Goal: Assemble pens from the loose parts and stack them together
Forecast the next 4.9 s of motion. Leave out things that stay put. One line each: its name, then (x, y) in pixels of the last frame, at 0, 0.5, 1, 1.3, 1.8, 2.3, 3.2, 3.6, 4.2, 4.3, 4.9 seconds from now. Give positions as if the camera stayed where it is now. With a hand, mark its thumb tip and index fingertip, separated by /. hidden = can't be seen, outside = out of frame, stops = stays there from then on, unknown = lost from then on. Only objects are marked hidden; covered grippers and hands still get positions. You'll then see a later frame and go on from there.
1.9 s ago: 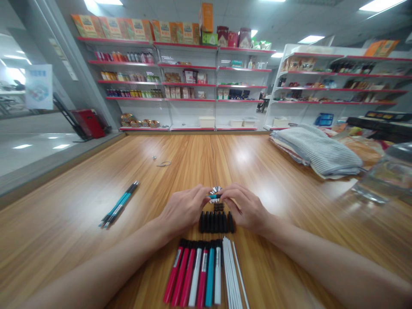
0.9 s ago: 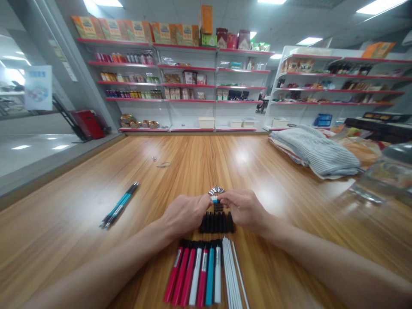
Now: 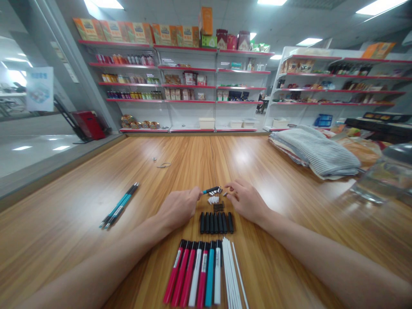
teal pen with black grip: (204, 192) (204, 193) (205, 193) (205, 193) (208, 196) (207, 196) (208, 197) (206, 199) stops
left hand: (198, 196)/(196, 199) (198, 197)/(196, 200) (199, 198)/(197, 201) (199, 198)/(197, 200) (202, 200)/(200, 203) (202, 199)/(198, 204) (205, 201)/(199, 204) (207, 202)/(204, 202) stops
right hand: (230, 195)/(226, 190) (231, 195)/(230, 198) (233, 191)/(227, 192) (230, 188)/(230, 189) (226, 193)/(227, 194) (227, 194)/(223, 191) (226, 195)/(224, 197) (227, 195)/(226, 199) stops

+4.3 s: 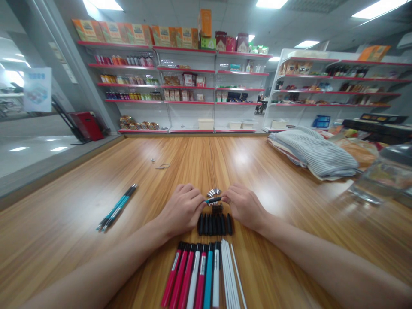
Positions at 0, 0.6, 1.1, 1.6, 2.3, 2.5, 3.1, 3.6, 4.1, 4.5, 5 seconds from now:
teal pen with black grip: (207, 202) (206, 202) (204, 202) (205, 200) (205, 199) (206, 194) (207, 191) (207, 190) (206, 192) (205, 193) (203, 190)
left hand: (205, 203)/(204, 206) (206, 203)/(205, 204) (205, 203)/(204, 202) (204, 202)/(203, 203) (204, 203)/(205, 202) (203, 195)/(201, 193) (194, 186)/(187, 200) (194, 187)/(194, 201) (197, 197)/(194, 203) (197, 191)/(195, 204) (195, 189)/(195, 189)
right hand: (225, 198)/(225, 203) (225, 198)/(225, 203) (226, 198)/(226, 204) (226, 198)/(225, 203) (226, 198)/(226, 204) (229, 193)/(229, 199) (231, 192)/(230, 195) (233, 190)/(230, 195) (233, 191)/(230, 196) (233, 193)/(231, 199) (229, 196)/(227, 199)

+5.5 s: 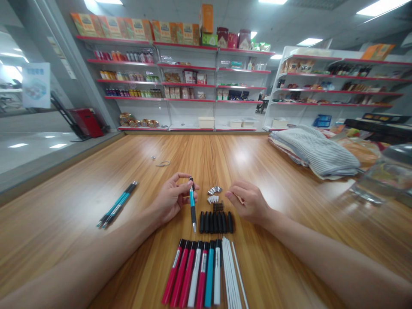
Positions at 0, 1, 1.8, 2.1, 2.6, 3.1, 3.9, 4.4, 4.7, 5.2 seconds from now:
teal pen with black grip: (192, 202) (190, 200) (163, 193) (164, 196) (140, 200) (119, 204) (120, 206) (122, 205) (123, 206) (125, 206)
silver pen tip: (194, 227) (191, 226) (159, 213) (160, 211) (131, 219) (102, 226) (109, 225) (110, 225) (112, 226) (114, 224)
teal pen with black grip: (116, 203) (116, 203) (116, 203) (116, 203) (116, 203) (106, 207) (109, 209) (111, 208) (113, 209) (115, 207)
left hand: (192, 184)/(190, 178) (190, 183)/(191, 175) (162, 201)/(166, 205) (168, 186)/(164, 183) unknown

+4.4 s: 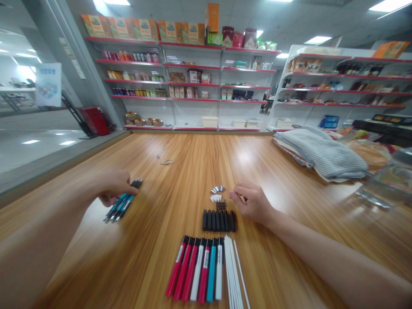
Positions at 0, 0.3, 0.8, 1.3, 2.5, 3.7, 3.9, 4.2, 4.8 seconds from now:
teal pen with black grip: (128, 201) (130, 202) (132, 201) (137, 197) stops
red pen barrel: (176, 267) (176, 267) (176, 267) (176, 267) (176, 267) (175, 272) (172, 274) (165, 273) (164, 227)
teal pen with black grip: (118, 203) (120, 204) (122, 202) (127, 199) stops
teal pen with black grip: (123, 203) (125, 203) (127, 202) (132, 199) stops
left hand: (139, 190)/(129, 194) (141, 190)/(131, 193) (148, 189)/(134, 188) (197, 196)/(193, 202) (187, 193)/(200, 183) (190, 251)/(176, 246) (185, 253)/(175, 245) (181, 251)/(167, 243) (177, 206)/(173, 212)
right hand: (233, 194)/(241, 203) (233, 195)/(241, 203) (234, 194)/(242, 203) (232, 191)/(237, 200) (243, 190)/(234, 182) (235, 207)/(229, 206) (235, 207)/(230, 205) (235, 204)/(230, 204) (236, 200)/(231, 200)

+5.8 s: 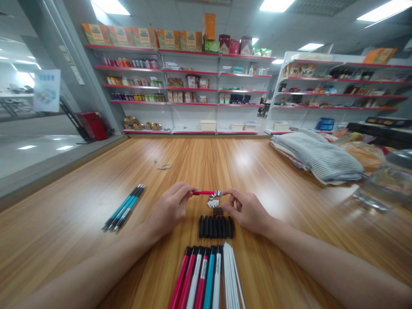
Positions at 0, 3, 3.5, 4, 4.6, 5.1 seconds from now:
red pen barrel: (202, 192) (183, 190) (204, 198) (206, 199) (205, 201) (202, 197)
left hand: (191, 195)/(198, 193) (181, 181)/(194, 190) (205, 202)/(213, 195) (205, 202)/(211, 201) (203, 203)/(213, 198) (201, 202)/(210, 197)
right hand: (224, 206)/(223, 196) (228, 203)/(226, 205) stops

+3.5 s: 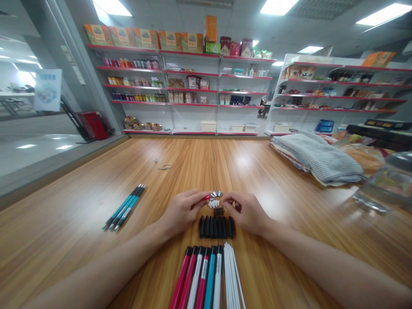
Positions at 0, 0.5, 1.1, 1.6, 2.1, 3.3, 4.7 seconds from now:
red pen barrel: (205, 198) (207, 200) (206, 201) (202, 198) (198, 204) (197, 204) (192, 188)
white ink refill: (238, 278) (238, 278) (238, 278) (238, 278) (238, 278) (238, 278) (258, 278)
left hand: (206, 202)/(213, 195) (206, 202)/(211, 201) (204, 203)/(213, 199) (202, 202)/(210, 197) (205, 206)/(207, 208) (206, 205)/(202, 212) (195, 189)/(199, 192)
right hand: (227, 205)/(224, 204) (227, 207)/(224, 207) (228, 206)/(225, 205) (229, 205)/(225, 205) (229, 206)/(225, 206) (233, 230)/(245, 233) (252, 268)/(259, 255)

